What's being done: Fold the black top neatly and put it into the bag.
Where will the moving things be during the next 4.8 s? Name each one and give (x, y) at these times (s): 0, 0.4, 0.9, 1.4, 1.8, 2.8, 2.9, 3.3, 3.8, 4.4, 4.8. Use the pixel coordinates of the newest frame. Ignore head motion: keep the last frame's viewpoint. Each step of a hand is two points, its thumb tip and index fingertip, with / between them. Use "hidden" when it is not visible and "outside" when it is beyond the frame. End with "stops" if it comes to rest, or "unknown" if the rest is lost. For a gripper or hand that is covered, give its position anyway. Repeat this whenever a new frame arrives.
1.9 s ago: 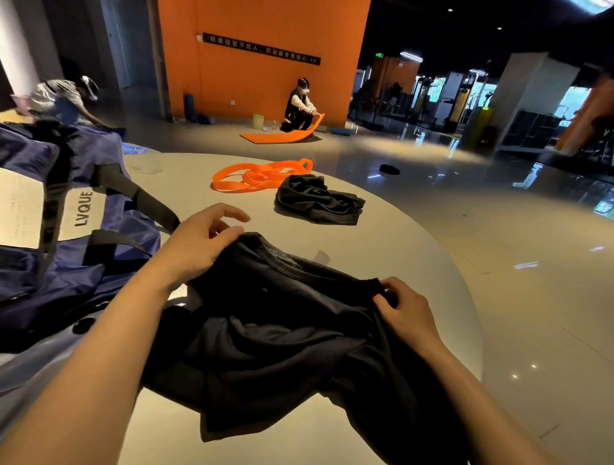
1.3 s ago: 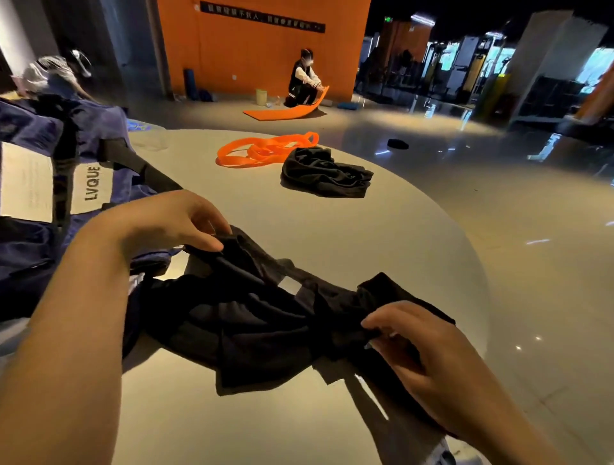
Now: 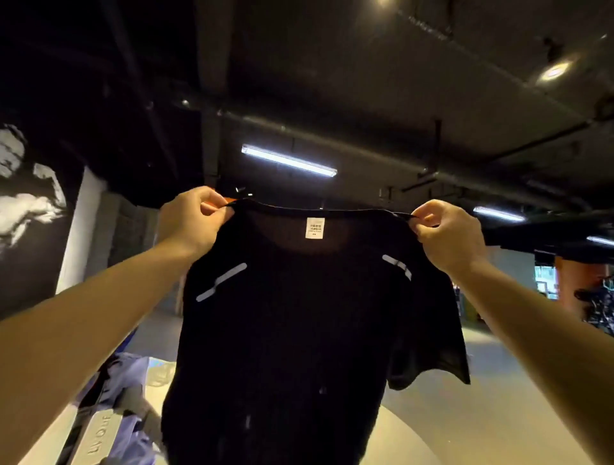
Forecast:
black T-shirt: (293, 340) (364, 265) (405, 246) outside outside outside outside outside outside outside outside
left hand: (232, 205)/(229, 208) (228, 14)/(226, 14) (251, 35)/(249, 24) (237, 384)/(238, 382) (221, 459)/(217, 446) outside outside outside outside outside outside
right hand: (409, 217)/(405, 216) (549, 44)/(527, 52) (531, 91)/(522, 93) (363, 370)/(365, 374) (333, 460)/outside outside outside outside outside outside outside

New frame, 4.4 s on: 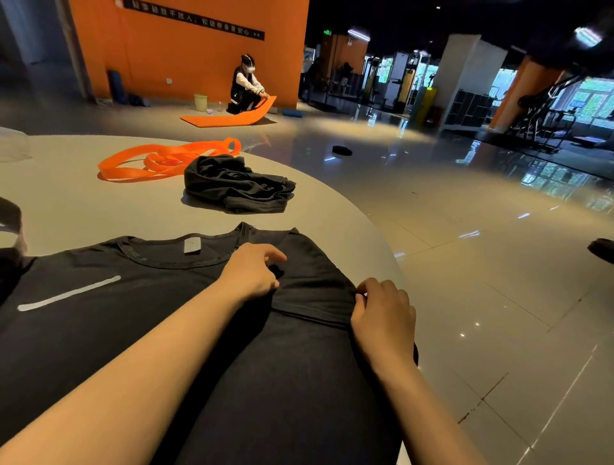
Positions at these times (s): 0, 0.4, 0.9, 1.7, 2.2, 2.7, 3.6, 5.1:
black T-shirt: (230, 360) (223, 369) (170, 393) (55, 462) (164, 414) (157, 418) (191, 352) (210, 370)
left hand: (275, 278)/(284, 258) (271, 288)/(278, 271) (137, 286)/(150, 268) outside outside outside (53, 254)/(46, 237) (41, 389)/(105, 322)
right hand: (363, 290)/(361, 288) (364, 297)/(350, 277) (191, 296)/(188, 266) (45, 311)/(33, 302) (112, 314)/(152, 309) (125, 317)/(146, 294) (306, 230)/(311, 232) (353, 294)/(332, 271)

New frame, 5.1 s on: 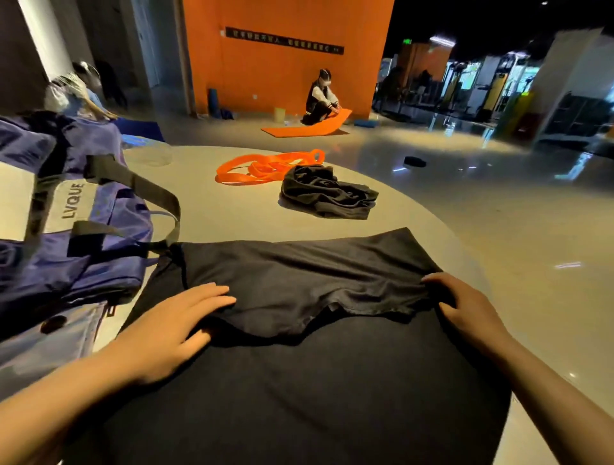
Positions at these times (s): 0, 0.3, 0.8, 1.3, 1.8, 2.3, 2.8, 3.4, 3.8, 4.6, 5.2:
black T-shirt: (307, 350) (286, 339) (281, 350) (301, 341) (306, 360) (311, 385) (323, 373) (331, 382) (310, 390) (302, 359) (304, 364)
left hand: (207, 333)/(239, 294) (198, 285)/(221, 259) (154, 368)/(190, 334) (170, 364)/(193, 334) outside/(213, 421) outside (150, 327)/(154, 291) (155, 388)/(188, 348) (78, 321)/(79, 318) (277, 200)/(276, 192) (274, 231)/(267, 222)
right hand: (441, 305)/(420, 280) (408, 276)/(394, 257) (456, 355)/(435, 328) (477, 323)/(462, 296) (451, 346)/(441, 323) (400, 334)/(401, 316) outside/(265, 452) outside outside (391, 296)/(383, 281) (424, 307)/(418, 313)

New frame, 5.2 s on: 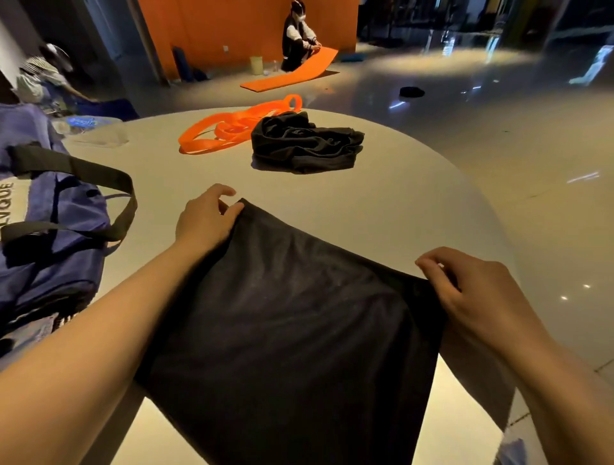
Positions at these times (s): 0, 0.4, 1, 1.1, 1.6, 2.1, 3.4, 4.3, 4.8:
black T-shirt: (293, 340) (280, 357) (248, 391) (255, 378) (269, 336) (265, 326) (212, 425) outside (251, 350)
left hand: (242, 199)/(234, 189) (248, 412)/(280, 325) (190, 314)/(202, 264) (207, 275)/(199, 243) (191, 228)/(196, 227) (171, 227)/(176, 225) outside outside (226, 314)/(231, 275)
right hand: (418, 261)/(412, 267) (417, 280)/(414, 269) (299, 453)/(319, 395) (320, 329)/(321, 313) (336, 219)/(337, 223) (322, 213)/(322, 211) outside outside/(372, 462) (315, 243)/(338, 273)

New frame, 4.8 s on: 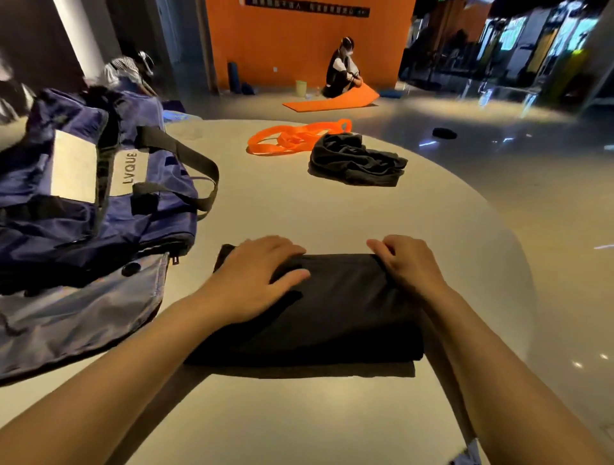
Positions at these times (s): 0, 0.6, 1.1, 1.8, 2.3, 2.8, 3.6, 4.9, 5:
black T-shirt: (312, 307) (299, 307) (293, 304) (285, 313) (340, 318) (388, 320) (469, 283) (473, 287) (473, 287)
purple duffel bag: (96, 192) (96, 192) (96, 192) (96, 192) (96, 192) (96, 192) (96, 192) (123, 209) (138, 215)
left hand: (310, 268)/(306, 246) (299, 268)/(297, 246) (245, 320)/(232, 250) (266, 280)/(267, 213) (353, 288)/(358, 234) (407, 373)/(391, 257) (444, 306)/(446, 273) (181, 300)/(163, 274) (208, 312)/(192, 288)
right hand: (370, 236)/(385, 262) (317, 284)/(326, 257) (313, 285)/(315, 254) (261, 349)/(268, 269) (358, 276)/(379, 241) (418, 282)/(419, 242) (482, 277)/(478, 255) (203, 271)/(198, 231) (220, 287)/(220, 239)

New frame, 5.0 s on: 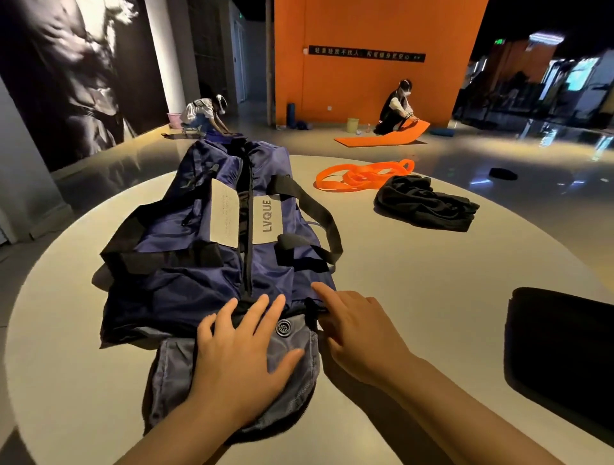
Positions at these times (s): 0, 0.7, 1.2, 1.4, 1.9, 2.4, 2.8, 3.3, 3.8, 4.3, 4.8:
black T-shirt: (566, 355) (566, 355) (566, 355) (566, 355) (566, 355) (566, 355) (566, 355) (576, 361) outside outside (338, 347)
purple duffel bag: (225, 240) (385, 334) (384, 338) (379, 333) (371, 323) (350, 332) (366, 337) (380, 325) (380, 325) (380, 325) (358, 328)
left hand: (297, 342)/(276, 315) outside/(430, 454) outside/(419, 453) (382, 350)/(361, 302) (362, 353)/(348, 301) (272, 367)/(258, 293) (314, 351)/(295, 297) (580, 422)/(580, 389) outside (398, 349)/(387, 294) (272, 308)/(286, 257)
right hand: (310, 319)/(308, 272) outside/(519, 414) (490, 447)/(498, 385) (410, 406)/(412, 325) (385, 401)/(398, 322) (396, 400)/(405, 327) (429, 397)/(428, 335) (568, 366)/(576, 335) outside outside (318, 305)/(314, 290)

